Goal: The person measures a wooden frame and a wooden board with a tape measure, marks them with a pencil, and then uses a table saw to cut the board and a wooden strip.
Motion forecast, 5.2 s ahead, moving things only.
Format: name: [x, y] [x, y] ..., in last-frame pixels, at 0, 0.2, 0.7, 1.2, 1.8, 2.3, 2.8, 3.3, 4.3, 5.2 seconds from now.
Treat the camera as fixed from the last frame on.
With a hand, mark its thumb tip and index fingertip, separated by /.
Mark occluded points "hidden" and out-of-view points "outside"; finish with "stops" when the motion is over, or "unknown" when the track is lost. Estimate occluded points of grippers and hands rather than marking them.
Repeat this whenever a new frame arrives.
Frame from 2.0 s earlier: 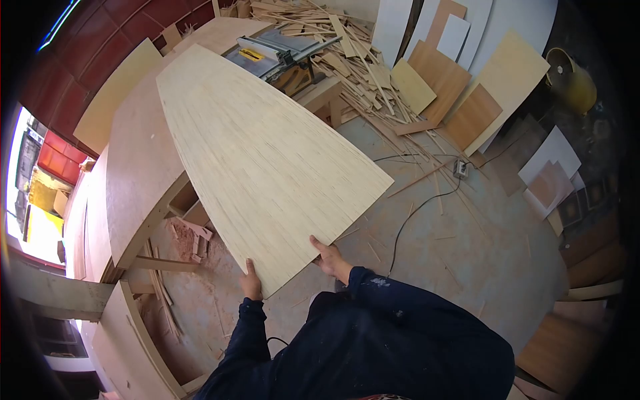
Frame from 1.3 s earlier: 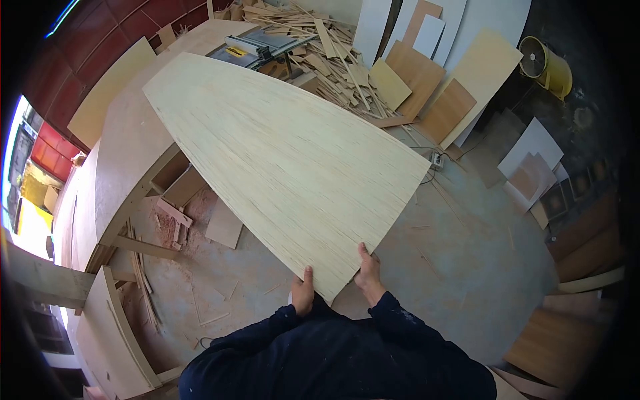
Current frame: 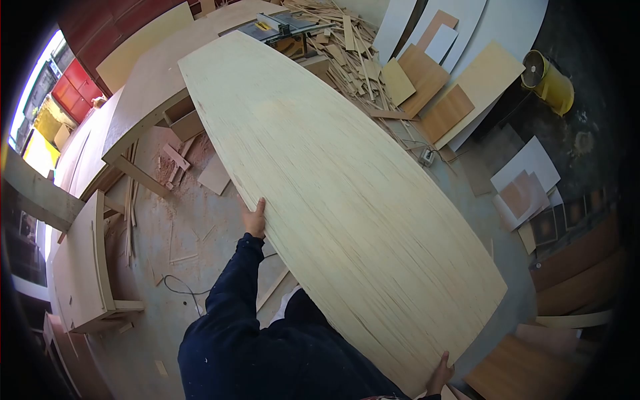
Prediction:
large pale plywood board: [325, 190] [345, 211] [357, 223] [358, 218] [357, 213] [353, 210] [350, 205] [343, 193] [307, 151] [290, 115]
left hand: [263, 199]/[244, 193] [287, 243]/[263, 231] [297, 251]/[272, 238] [294, 235]/[268, 223] [295, 233]/[269, 222] [292, 229]/[266, 217] [287, 221]/[262, 210] [280, 210]/[257, 200] [247, 143]/[237, 138] [262, 166]/[237, 159]
right hand: [446, 354]/[448, 355] [455, 385]/[460, 385] [452, 399]/outside [456, 397]/outside unknown

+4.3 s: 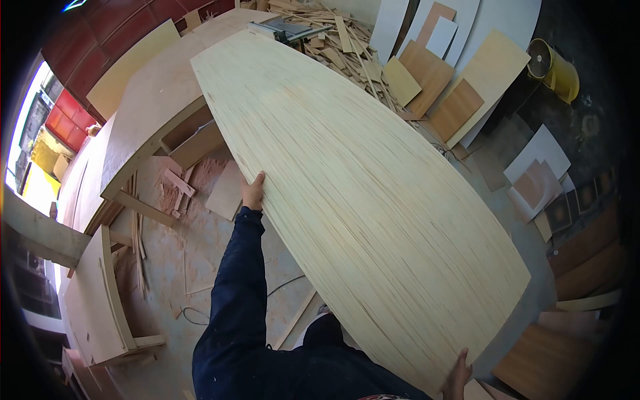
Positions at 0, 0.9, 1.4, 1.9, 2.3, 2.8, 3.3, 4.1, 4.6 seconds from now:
large pale plywood board: [338, 180] [310, 138] [292, 112] [256, 85] [253, 78] [255, 73] [242, 59] [222, 47] [228, 45]
left hand: [262, 173]/[249, 167] [286, 202]/[255, 194] [254, 155]/[233, 150] [225, 110]/[213, 106] [247, 150]/[235, 149] [258, 167]/[237, 166] [230, 123]/[215, 124] [229, 98]/[217, 94] [233, 95]/[223, 93]
right hand: [468, 350]/[468, 349] [408, 299]/[419, 292] [360, 238]/[375, 237] [293, 151]/[306, 153] [302, 157]/[312, 159] [308, 141]/[327, 141] [272, 105]/[290, 107] [257, 75]/[265, 65] [262, 71]/[265, 70]

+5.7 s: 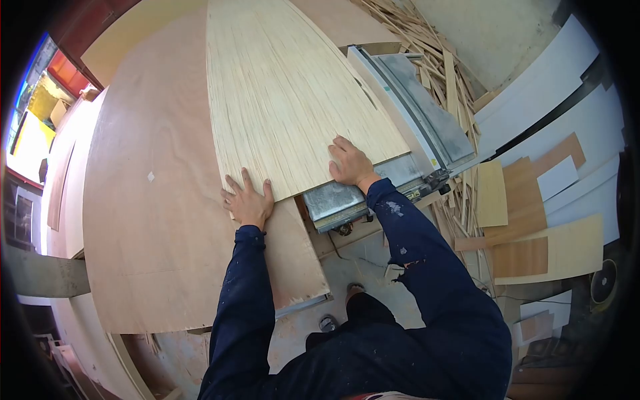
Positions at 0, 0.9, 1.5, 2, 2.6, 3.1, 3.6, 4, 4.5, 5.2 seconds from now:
large pale plywood board: [285, 80] [261, 53] [245, 38] [242, 38] [251, 41] [251, 51] [256, 58] [260, 117] [291, 218] [400, 364]
long thin wooden strip: hidden [310, 29] [288, 4] [193, 71] [157, 109] stops
left hand: [266, 183]/[242, 170] [236, 112]/[219, 111] [236, 112]/[219, 109] [233, 113]/[213, 115] [234, 114]/[213, 114] [221, 122]/[196, 125] [215, 189]/[185, 186] [247, 290]/[209, 285] [274, 352]/[249, 343] outside
right hand: [333, 163]/[332, 148] [309, 61]/[308, 60] [310, 24]/[316, 20] [180, 92]/[189, 85] [247, 69]/[255, 61] [291, 57]/[311, 52] [300, 101]/[318, 91] [338, 186]/[356, 170] [411, 317]/[440, 309] outside/[395, 395]

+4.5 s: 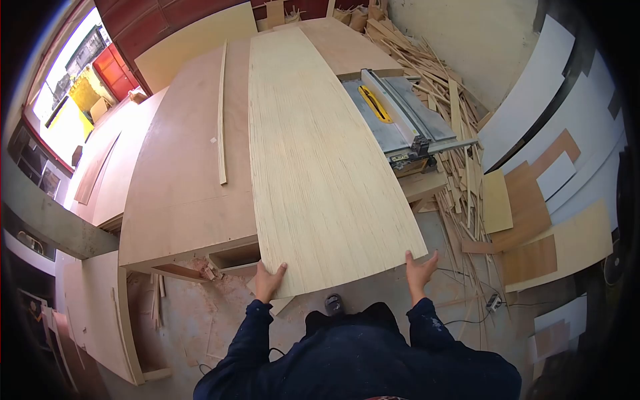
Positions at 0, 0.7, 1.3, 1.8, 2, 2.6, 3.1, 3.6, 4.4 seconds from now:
large pale plywood board: [315, 145] [395, 276] [411, 321] outside outside outside outside outside outside
left hand: [284, 265]/[263, 259] [365, 371]/[345, 364] outside/[364, 389] outside/[339, 393] outside outside outside outside outside
right hand: [407, 253]/[434, 249] [400, 360]/[396, 356] [396, 395]/[397, 388] outside outside unknown

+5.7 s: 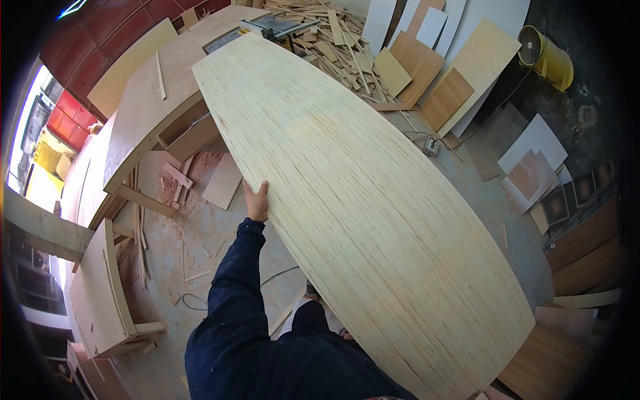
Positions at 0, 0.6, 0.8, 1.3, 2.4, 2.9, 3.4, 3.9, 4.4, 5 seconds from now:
large pale plywood board: [350, 195] [335, 174] [322, 159] [289, 129] [286, 122] [260, 94] [247, 83] [238, 76] [235, 70] [230, 57]
left hand: [265, 182]/[246, 176] [251, 159]/[238, 156] [243, 146]/[231, 142] [226, 116]/[216, 116] [251, 151]/[231, 148] [227, 114]/[216, 112] [218, 102]/[208, 104] [252, 154]/[232, 154] [243, 141]/[224, 142] [218, 101]/[206, 103]
right hand: [481, 390]/[470, 392] [474, 377]/[467, 379] [466, 368]/[457, 370] [438, 325]/[428, 332] [383, 289]/[395, 294] [316, 202]/[328, 205] [291, 167]/[301, 170] [310, 162]/[315, 161] [295, 142]/[303, 144] [258, 102]/[269, 106]

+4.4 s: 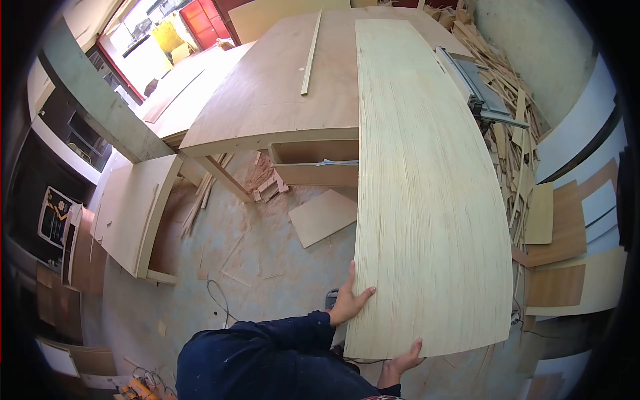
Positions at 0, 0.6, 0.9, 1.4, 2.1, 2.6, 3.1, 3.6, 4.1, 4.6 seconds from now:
large pale plywood board: [425, 160] [425, 118] [402, 89] [392, 77] [406, 77] [404, 57] [408, 64] [401, 50] [397, 40] [396, 42]
left hand: [372, 289]/[350, 262] [376, 183]/[357, 165] [377, 155]/[357, 141] [385, 203]/[368, 180] [383, 179]/[374, 173] [377, 121]/[372, 119] [376, 111]/[369, 109] [373, 92]/[368, 91] [370, 69]/[366, 70] [369, 65]/[366, 66]
right hand: [420, 339]/[426, 334] [423, 233]/[429, 241] [424, 195]/[426, 204] [432, 201]/[447, 200] [440, 187]/[443, 186] [425, 126]/[430, 123] [422, 117]/[424, 113] [416, 96]/[418, 93] [406, 73]/[408, 72] [404, 68]/[406, 67]

